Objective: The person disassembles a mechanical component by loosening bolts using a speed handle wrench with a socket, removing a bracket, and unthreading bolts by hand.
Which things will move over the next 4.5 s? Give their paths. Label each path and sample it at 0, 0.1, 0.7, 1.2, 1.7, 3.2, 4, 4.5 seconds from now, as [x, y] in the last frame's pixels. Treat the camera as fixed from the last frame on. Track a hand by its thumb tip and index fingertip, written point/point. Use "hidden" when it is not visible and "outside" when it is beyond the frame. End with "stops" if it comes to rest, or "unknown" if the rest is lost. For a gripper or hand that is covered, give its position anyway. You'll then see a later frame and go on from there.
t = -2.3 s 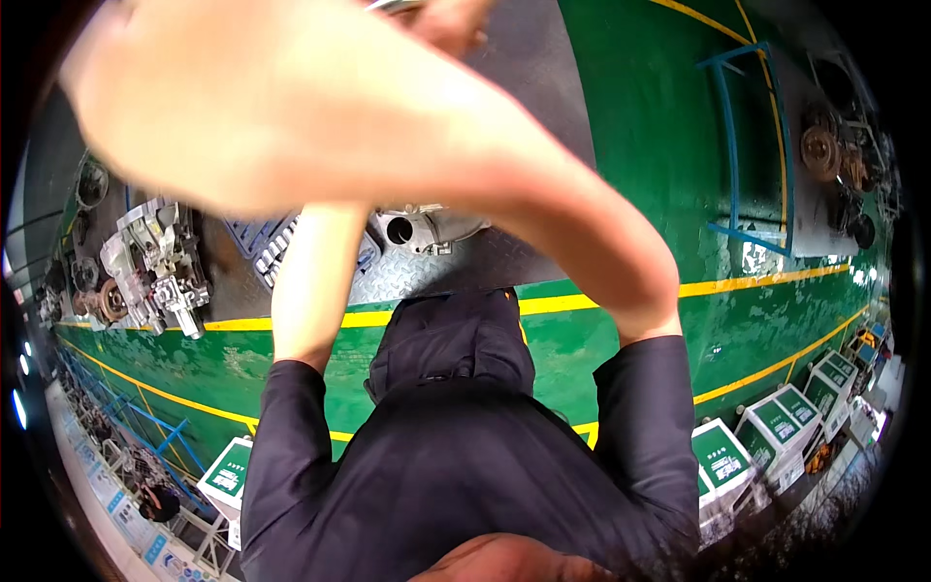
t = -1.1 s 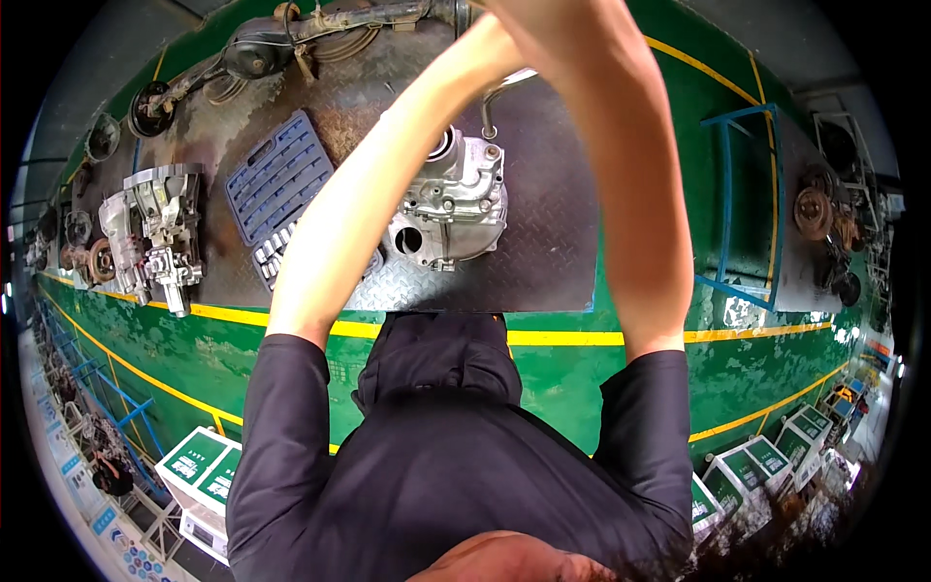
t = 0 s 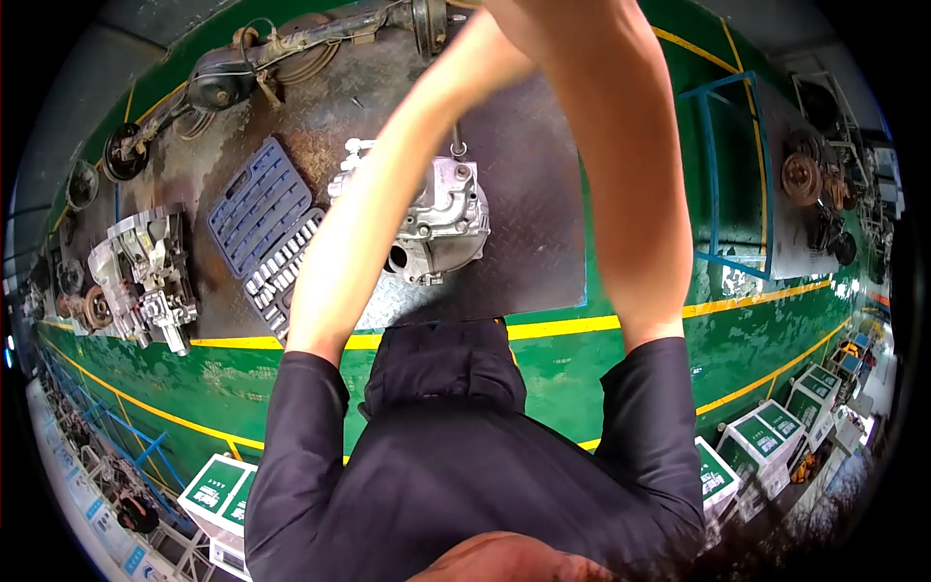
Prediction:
chrome speed handle wrench: [457, 128] [439, 63] [398, 100] [525, 80] [296, 70] [240, 218] [272, 207] [272, 215]
chrome socket: [458, 148] [456, 148] [475, 139] [492, 131] [429, 123] [345, 135] [358, 120] [363, 131]
left hand: [568, 49]/[557, 26] [472, 6]/[463, 1] [502, 80]/[512, 84] [540, 13]/[548, 30] [206, 21]/[260, 46] [174, 212]/[235, 250] [205, 206]/[274, 240] [214, 203]/[279, 244]

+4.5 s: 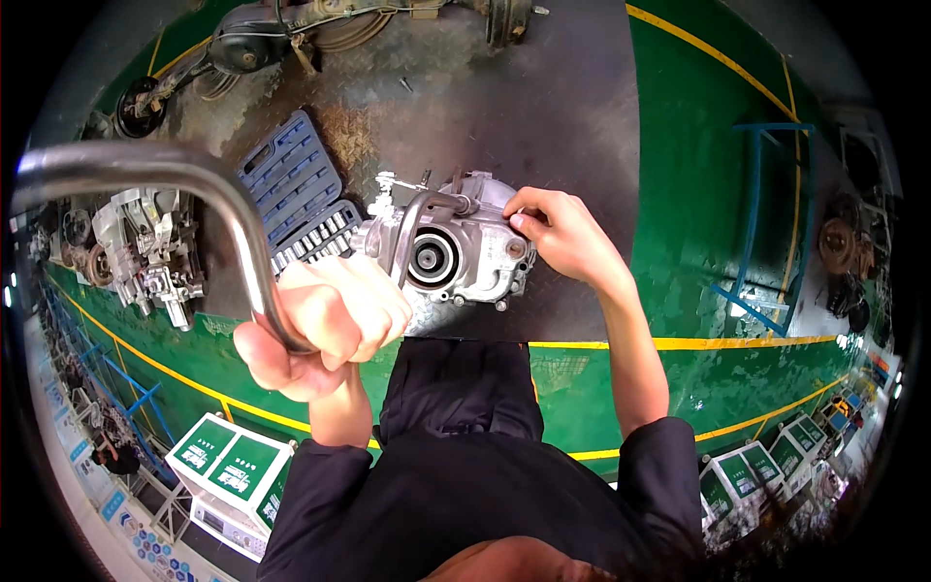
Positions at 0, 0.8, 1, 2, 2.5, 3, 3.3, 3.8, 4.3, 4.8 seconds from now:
chrome speed handle wrench: [313, 332] [310, 300] [311, 300] [347, 341] [365, 350] [388, 408] [530, 303] [479, 278] [401, 266] [304, 253]
chrome socket: [463, 205] [462, 251] [465, 252] hidden hidden hidden hidden hidden hidden hidden
left hand: [219, 332]/[322, 357] [256, 264]/[325, 319] [255, 265]/[323, 321] [406, 275]/[464, 325] [448, 260]/[461, 306] [572, 347]/[519, 178] [625, 248]/[639, 222] [599, 275]/[597, 247] [488, 77]/[497, 96] [396, 207]/[413, 203]
right hand: [519, 219]/[514, 209] [518, 201]/[515, 198] [518, 200]/[515, 195] unknown

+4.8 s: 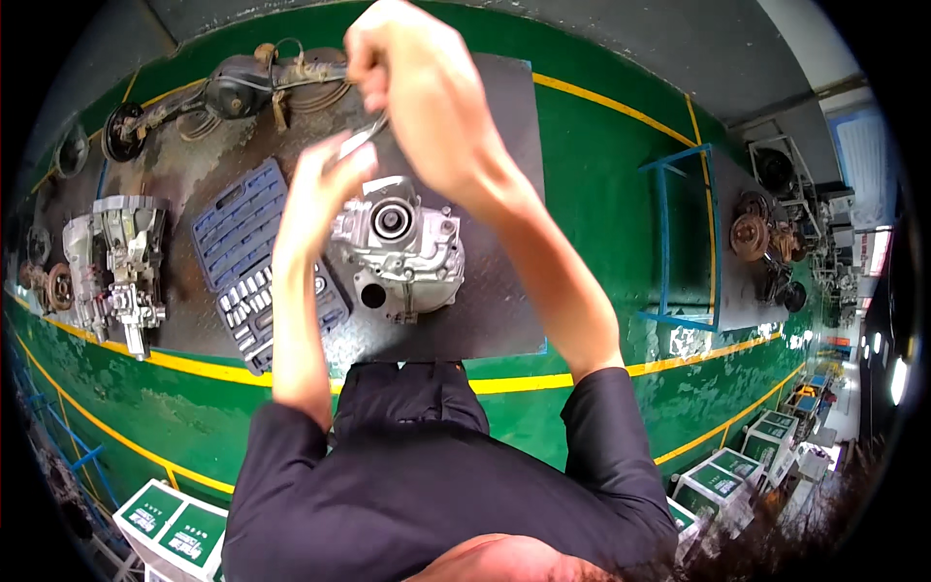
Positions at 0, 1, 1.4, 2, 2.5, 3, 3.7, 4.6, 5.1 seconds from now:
chrome speed handle wrench: [354, 143] [388, 128] [403, 122] [361, 113] [390, 187] [355, 171] [369, 93] [377, 79] [382, 70]
left hand: [382, 158]/[388, 163] [472, 174]/[468, 172] [507, 150]/[499, 113] [392, 111]/[389, 148] [457, 214]/[449, 226] [427, 190]/[423, 205] [443, 79]/[446, 69] [461, 127]/[455, 142] [449, 87]/[444, 83]
right hand: [357, 52]/[354, 82] [306, 49]/[324, 98] [353, 55]/[359, 67] outside/[453, 1] [384, 2]/[402, 37] outside/[376, 48] [288, 49]/[303, 61] [273, 21]/[265, 39] [254, 51]/[253, 76]

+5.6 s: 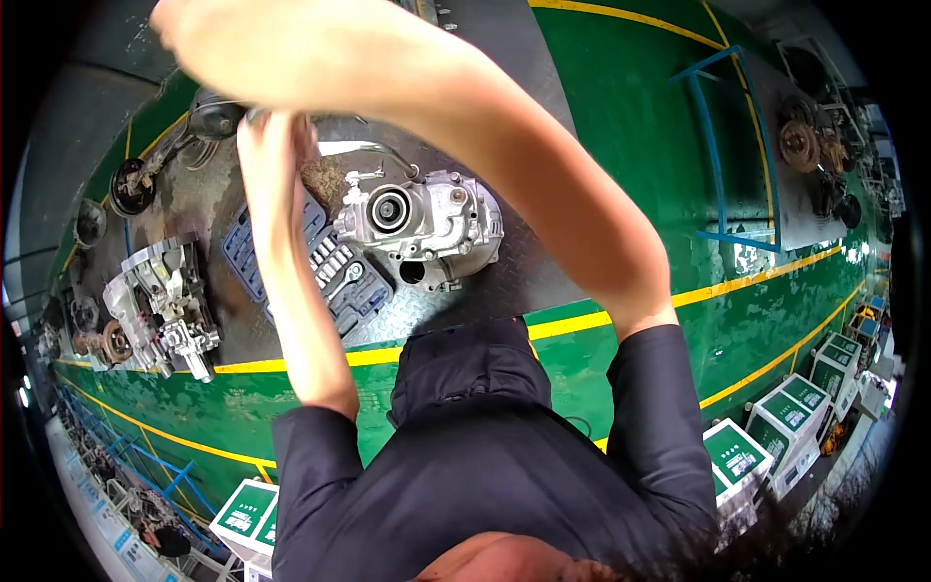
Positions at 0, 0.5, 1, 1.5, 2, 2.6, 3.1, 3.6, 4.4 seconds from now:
chrome speed handle wrench: [291, 143] [196, 128] [283, 440] [293, 375] [249, 344] [287, 296] [261, 284] [262, 331] [337, 356]
chrome socket: [412, 172] [382, 137] [332, 412] [322, 369] [276, 305] [296, 244] [247, 235] [324, 295] [388, 291]
long dark bolt: hidden hidden hidden [420, 162] [436, 173] [443, 169] [472, 109] hidden hidden
left hand: [290, 109]/[311, 109] [174, 83]/[194, 65] [254, 422]/[260, 416] [288, 367]/[300, 380] [232, 332]/[248, 338] [287, 290]/[290, 300] [258, 286]/[269, 295] [231, 318]/[242, 313] [314, 365]/[319, 353]
right hand: [186, 107]/[191, 81] [362, 10]/[376, 7] [423, 183]/[412, 178] [417, 164]/[420, 166] [434, 162]/[434, 163] [447, 172]/[447, 169] [486, 126]/[484, 122] [543, 294]/[543, 285] [496, 271]/[491, 261]

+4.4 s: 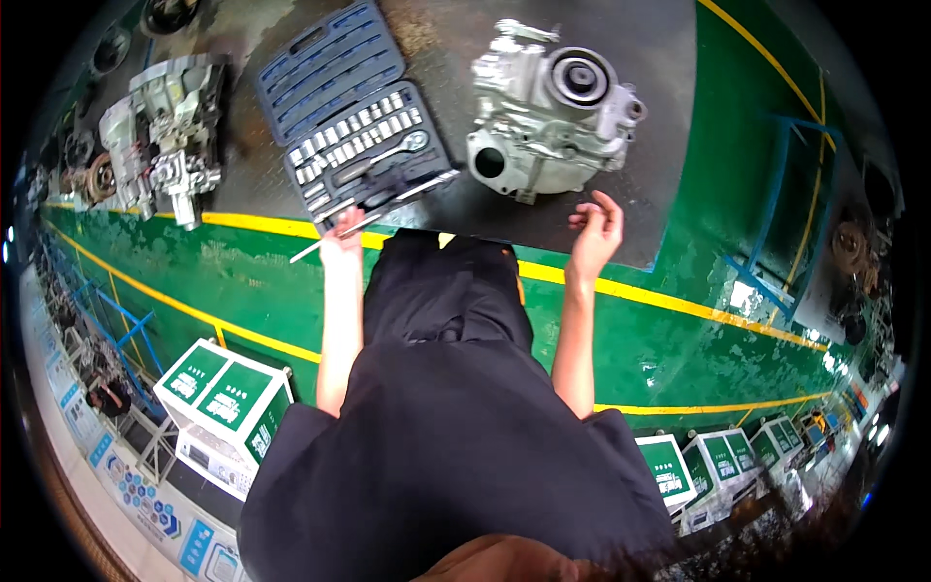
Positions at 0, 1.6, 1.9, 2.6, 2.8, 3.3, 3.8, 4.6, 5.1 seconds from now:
chrome speed handle wrench: [356, 226] [274, 273] [262, 274] [289, 275] [308, 255] [440, 243] [426, 223] [443, 264] [462, 279]
chrome socket: [448, 175] hidden [391, 152] [361, 64] stops
left hand: [326, 229]/[338, 216] [274, 240]/[269, 255] [236, 267]/[248, 284] [271, 265]/[280, 273] [297, 250]/[305, 254] [466, 256]/[459, 259] [447, 227]/[437, 220] [405, 136]/[400, 138] [408, 154]/[408, 145]
right hand: [596, 207]/[595, 194] [388, 255]/[425, 296] [400, 135]/[394, 147] [339, 113]/[347, 94] [308, 192]/[323, 168] [463, 212]/[464, 248] [463, 207]/[453, 247] [491, 279]/[481, 303] [524, 289]/[516, 307]

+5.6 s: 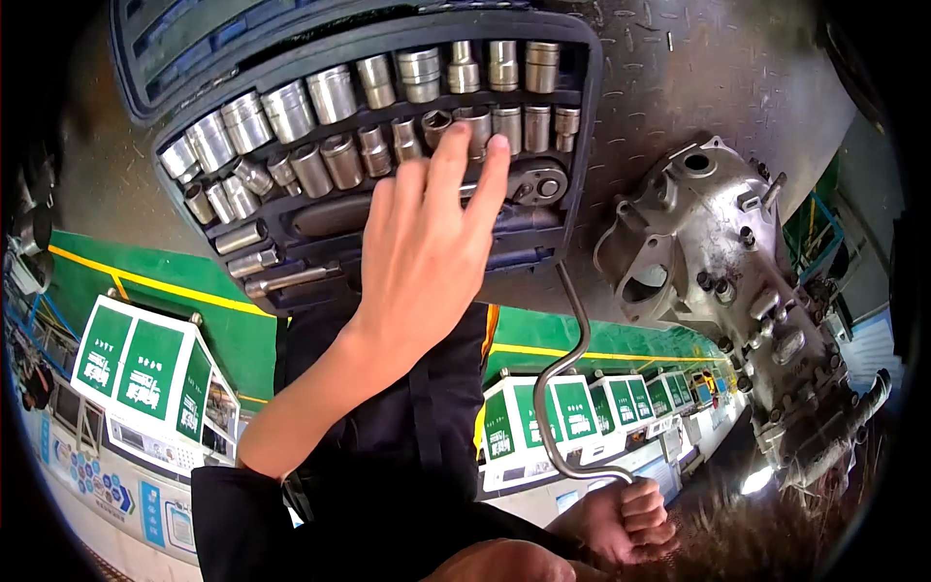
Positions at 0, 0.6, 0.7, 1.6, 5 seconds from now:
chrome speed handle wrench: [550, 444] [576, 435] [577, 433] [592, 431] [540, 443]
left hand: [461, 211]/[493, 146] [305, 250]/[299, 207] [308, 249]/[300, 208] [307, 248]/[288, 202] [376, 175]/[373, 131]
right hand: [664, 548]/[638, 534] [694, 541]/[653, 535] [697, 541]/[655, 536] [708, 550]/[663, 541] [638, 566]/[604, 550]

